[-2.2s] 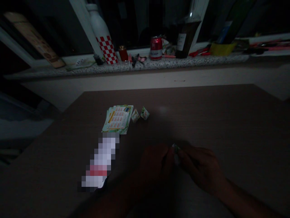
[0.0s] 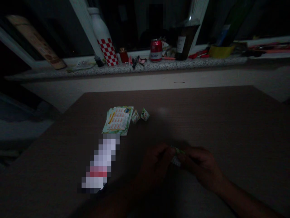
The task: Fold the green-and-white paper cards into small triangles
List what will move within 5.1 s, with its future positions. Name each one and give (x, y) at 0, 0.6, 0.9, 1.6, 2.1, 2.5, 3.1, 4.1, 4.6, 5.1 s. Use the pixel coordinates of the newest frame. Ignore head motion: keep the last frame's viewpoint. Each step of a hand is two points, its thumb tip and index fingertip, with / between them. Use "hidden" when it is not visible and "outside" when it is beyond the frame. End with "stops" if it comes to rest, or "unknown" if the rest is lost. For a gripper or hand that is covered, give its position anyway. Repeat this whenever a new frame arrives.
folded green-and-white paper card: (177, 157) (178, 170) (179, 166) (189, 147) (192, 154) (186, 161) (181, 156) (179, 155) (180, 156) (179, 160)
left hand: (173, 149)/(173, 162) (176, 156)/(173, 165) (173, 153)/(172, 162) (176, 158)/(177, 160) (190, 179)/(187, 176) (185, 162)/(183, 167) (179, 157)/(180, 161) (177, 154)/(175, 160) (179, 156)/(177, 161) (181, 158)/(179, 163)
right hand: (178, 156)/(180, 168) (177, 157)/(186, 169) (180, 153)/(185, 166) (199, 135)/(192, 142) (197, 138)/(193, 144) (187, 146)/(185, 149) (182, 157)/(190, 172) (179, 161)/(191, 176) (179, 164)/(189, 180) (178, 169)/(191, 184)

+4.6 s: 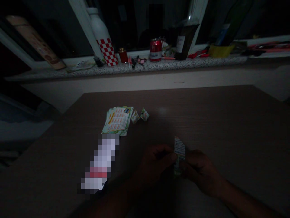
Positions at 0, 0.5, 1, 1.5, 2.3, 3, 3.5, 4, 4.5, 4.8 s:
folded green-and-white paper card: (179, 156) (178, 160) (172, 157) (176, 151) (174, 151) (174, 146) (175, 144) (176, 146) (176, 150) (175, 152)
left hand: (179, 156)/(176, 161) (181, 158)/(178, 163) (176, 151)/(171, 155) (172, 150)/(174, 153) (175, 155)/(176, 153) (166, 146)/(172, 146) (165, 145)/(169, 142) (171, 151)/(167, 140) (174, 154)/(170, 141) (176, 154)/(176, 155)
right hand: (179, 164)/(189, 180) (178, 169)/(191, 184) (176, 162)/(184, 175) (179, 152)/(174, 152) (180, 153)/(175, 151) (183, 148)/(174, 147) (184, 147)/(181, 144) (178, 151)/(177, 144) (176, 155)/(174, 151) (177, 156)/(172, 154)

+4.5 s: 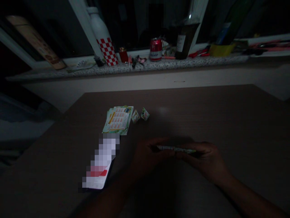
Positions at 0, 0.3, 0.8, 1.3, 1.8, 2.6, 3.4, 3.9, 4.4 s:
folded green-and-white paper card: (176, 150) (175, 151) (175, 149) (175, 146) (171, 149) (172, 152) (175, 147) (170, 146) (171, 149)
left hand: (174, 154)/(170, 141) (176, 153)/(176, 154) (171, 149)/(171, 150) (165, 141)/(167, 141) (166, 147)/(168, 139) (170, 149)/(172, 141) (174, 152)/(169, 145) (171, 150)/(165, 143) (173, 151)/(166, 139)
right hand: (176, 154)/(174, 151) (177, 156)/(172, 154) (180, 150)/(173, 145) (181, 150)/(173, 145) (178, 151)/(170, 152) (175, 151)/(179, 160) (177, 152)/(184, 161) (176, 154)/(174, 146) (174, 155)/(166, 147)

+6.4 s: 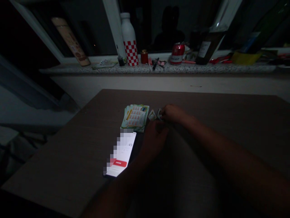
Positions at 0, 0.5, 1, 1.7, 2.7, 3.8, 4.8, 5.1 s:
flat green-and-white paper card: (135, 117) (137, 118) (137, 117) (136, 118) (192, 140) (195, 155) (200, 158) (201, 159)
left hand: (165, 129)/(165, 124) (142, 126)/(145, 119) (140, 126)/(141, 123) (139, 121)/(138, 125) (184, 130)/(178, 130) (182, 149)/(182, 142) (192, 162)/(192, 144) (187, 154)/(187, 144)
right hand: (162, 119)/(161, 115) (165, 115)/(165, 117) (171, 127)/(167, 124) (173, 131)/(170, 129) (195, 139)/(189, 131) (196, 148)/(194, 134) (201, 151)/(192, 142) (203, 151)/(191, 143)

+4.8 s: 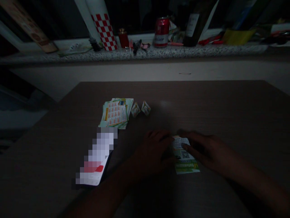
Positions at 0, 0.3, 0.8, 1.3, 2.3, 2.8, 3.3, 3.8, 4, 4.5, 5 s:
left hand: (176, 160)/(177, 140) (171, 152)/(172, 140) (170, 149)/(170, 137) (170, 149)/(169, 137) (168, 144)/(165, 134) (168, 142)/(165, 133) (168, 146)/(165, 132) (172, 148)/(164, 136) stops
right hand: (185, 147)/(177, 138) (188, 147)/(175, 139) (186, 147)/(177, 139) (185, 147)/(177, 140) (186, 148)/(178, 145) (185, 148)/(178, 142) stops

